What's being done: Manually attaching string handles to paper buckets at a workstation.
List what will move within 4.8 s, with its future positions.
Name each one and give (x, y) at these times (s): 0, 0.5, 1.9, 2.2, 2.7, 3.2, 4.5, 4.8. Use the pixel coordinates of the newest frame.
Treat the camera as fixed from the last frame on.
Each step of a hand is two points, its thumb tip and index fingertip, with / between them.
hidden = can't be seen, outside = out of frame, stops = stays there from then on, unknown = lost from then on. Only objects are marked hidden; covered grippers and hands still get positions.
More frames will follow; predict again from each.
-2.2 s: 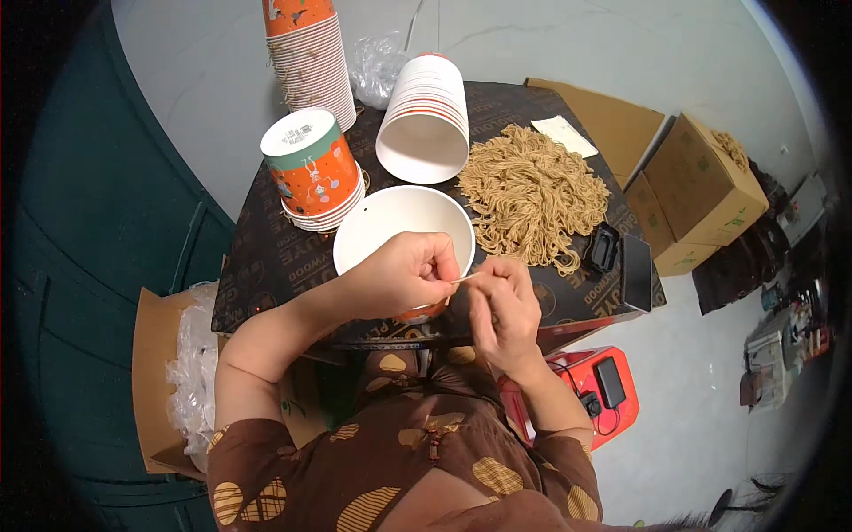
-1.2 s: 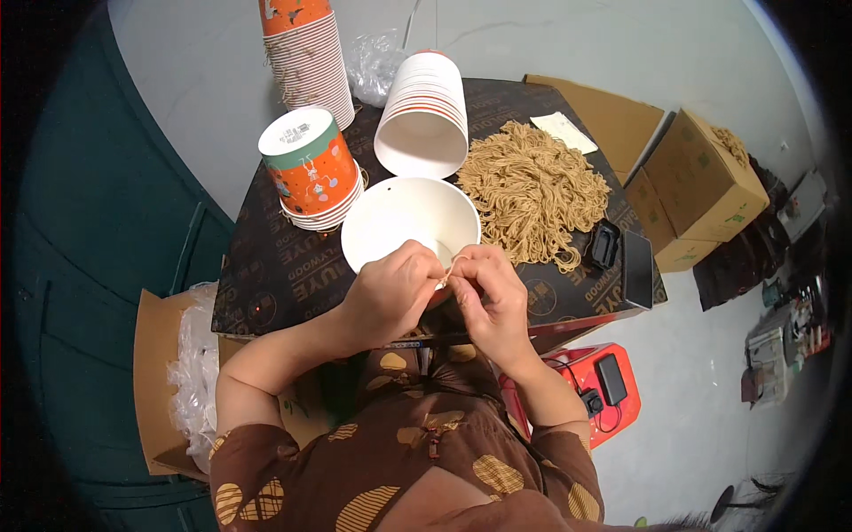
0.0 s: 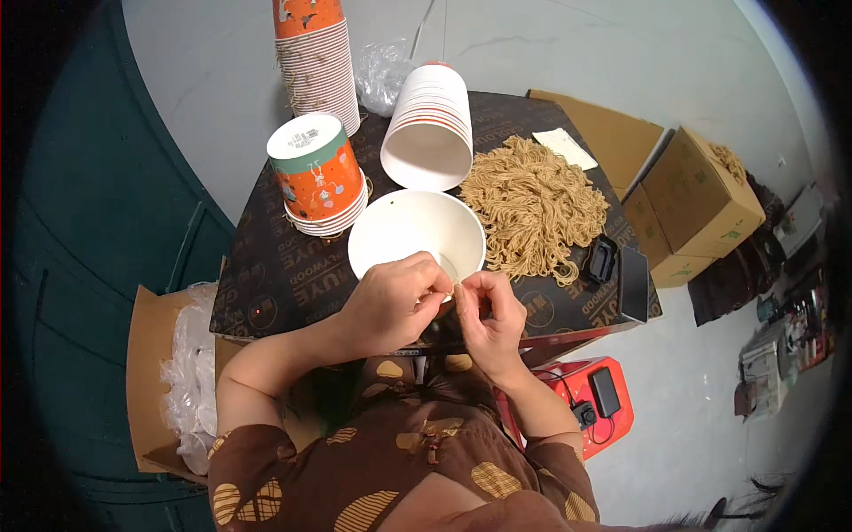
orange paper bucket with white interior: (417, 243) (417, 243) (433, 251) (427, 255) (406, 280) (407, 236) stops
tan string handle: (454, 281) (452, 288) (442, 323) (449, 348) (457, 300) (451, 248) (438, 263) (437, 218)
left hand: (440, 298)/(438, 292) (444, 292)/(442, 286) (422, 296)/(426, 286) (343, 257)/(368, 253) (427, 361)/(419, 339) (422, 330)/(425, 316) (426, 315)/(426, 307) (405, 281)/(406, 266)
right hand: (457, 288)/(464, 285) (455, 300)/(459, 291) (451, 334)/(449, 329) (477, 366)/(472, 366) (511, 320)/(497, 326) (540, 296)/(523, 303) (469, 319)/(471, 317) (529, 243)/(530, 239)

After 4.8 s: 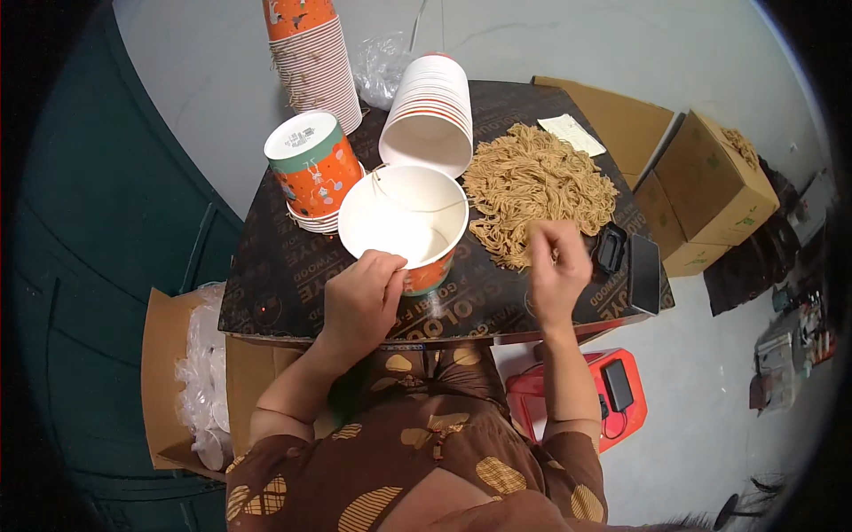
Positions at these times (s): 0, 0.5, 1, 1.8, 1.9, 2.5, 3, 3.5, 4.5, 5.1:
tan string handle: (433, 210) (457, 202) (456, 201) (454, 200) (454, 200) (454, 201) (454, 201) (454, 203) (457, 247) (459, 240)
left hand: (403, 275)/(403, 260) (388, 268)/(385, 246) (383, 260)/(381, 244) (420, 258)/(435, 254) (420, 261)/(435, 257) (419, 262)/(433, 260) (420, 263)/(435, 262) (425, 262)/(427, 262) (443, 257)/(442, 257) (443, 260)/(445, 257)
right hand: (530, 232)/(531, 228) (455, 289)/(463, 292) (449, 286)/(456, 288) (441, 285)/(447, 281) (441, 285)/(446, 280) (444, 281)/(447, 275) (445, 275)/(447, 269) (441, 274)/(446, 271) (475, 269)/(466, 251) (478, 234)/(479, 217)

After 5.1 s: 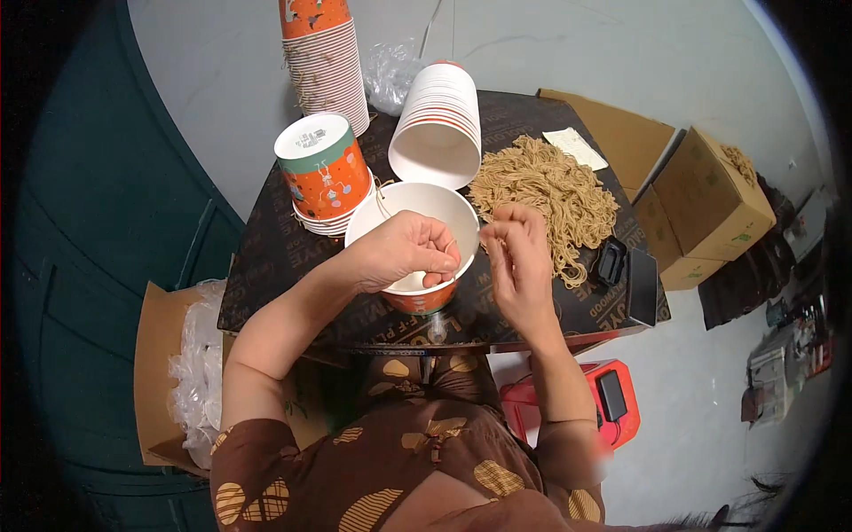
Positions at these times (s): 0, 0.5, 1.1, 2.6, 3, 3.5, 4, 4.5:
tan string handle: (469, 249) (458, 262) (453, 261) (415, 251) (403, 248) stops
left hand: (452, 268)/(454, 265) (454, 272)/(453, 266) (448, 274)/(443, 262) (419, 308)/(419, 298) (423, 305)/(420, 295) stops
right hand: (487, 244)/(489, 227) (464, 272)/(469, 260) (458, 282)/(462, 276) (442, 284)/(442, 279) (457, 294)/(459, 291) (445, 304)/(446, 293) (454, 288)/(441, 280) (441, 301)/(437, 292)

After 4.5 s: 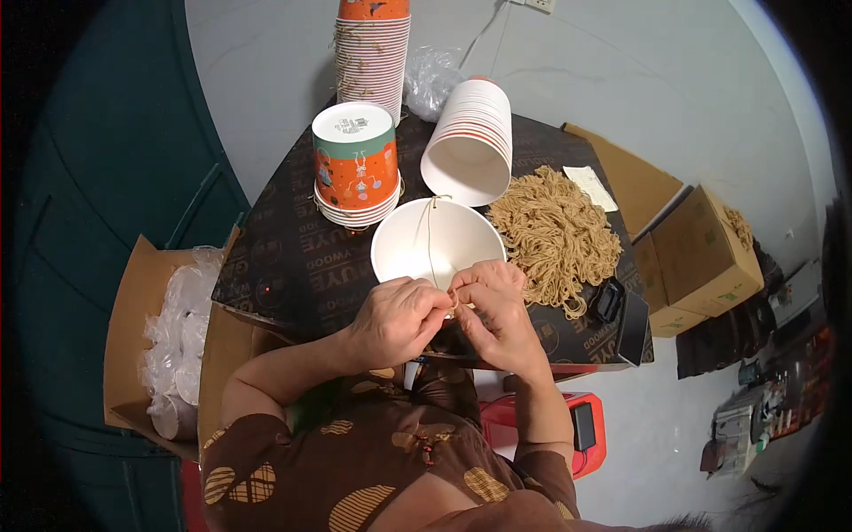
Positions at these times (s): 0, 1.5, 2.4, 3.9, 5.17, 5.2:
tan string handle: (430, 253) (431, 255) (438, 257) (446, 258) (469, 258) (469, 258)
left hand: (442, 310)/(445, 304) (425, 304)/(420, 300) (412, 321)/(414, 318) (421, 302)/(423, 298) (421, 339)/(418, 333) (420, 339)/(417, 333)
right hand: (458, 312)/(457, 303) (448, 310)/(450, 307) (441, 307)/(446, 303) (440, 314)/(444, 312) (477, 273)/(491, 278) (477, 274)/(491, 278)

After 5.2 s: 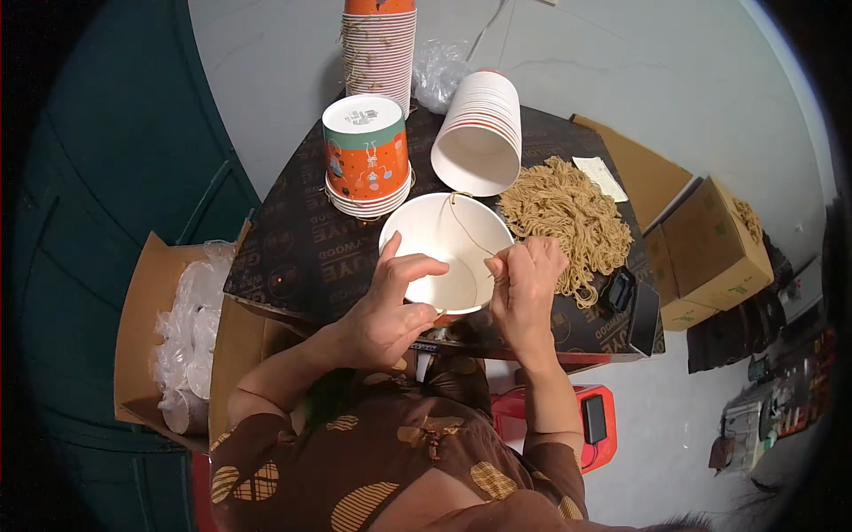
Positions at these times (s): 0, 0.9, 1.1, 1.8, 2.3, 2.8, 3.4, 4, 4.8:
orange paper bucket with white interior: (446, 255) (285, 220) (239, 132) (360, 113) (371, 137) stops
left hand: (431, 326)/(428, 320) (263, 190)/(258, 186) (294, 115)/(286, 114) (420, 140)/(413, 129) (414, 128)/(406, 91) (451, 336)/(461, 324) (398, 387)/(393, 390) (388, 386)/(382, 387) (398, 395)/(391, 389)
right hand: (487, 260)/(501, 264) (554, 320)/(551, 308) (550, 316)/(549, 308) (540, 319)/(540, 315) (539, 321)/(539, 316) (540, 314)/(539, 311) (542, 311)/(543, 309) (545, 308)/(545, 305) (539, 313)/(540, 308)

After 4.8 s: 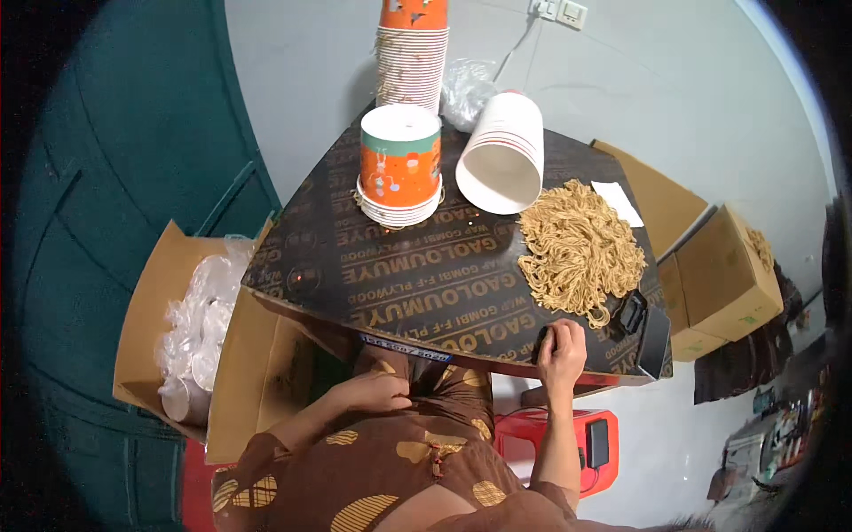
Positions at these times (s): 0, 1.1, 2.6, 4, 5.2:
orange paper bucket with white interior: (401, 156) (383, 150) (401, 157) stops
orange paper bucket with white interior: (498, 177) (498, 177) (460, 234) (481, 237) (481, 237)
tan string handle: hidden hidden (569, 298) (535, 322) (471, 379)
left hand: (405, 403)/(399, 397) (396, 164)/(401, 124) (443, 178)/(456, 175) (434, 278)/(460, 258) (430, 360)/(429, 365)
right hand: (551, 333)/(553, 327) (546, 335)/(548, 330) (576, 299)/(574, 285) (498, 337)/(494, 337) (578, 264)/(582, 244)

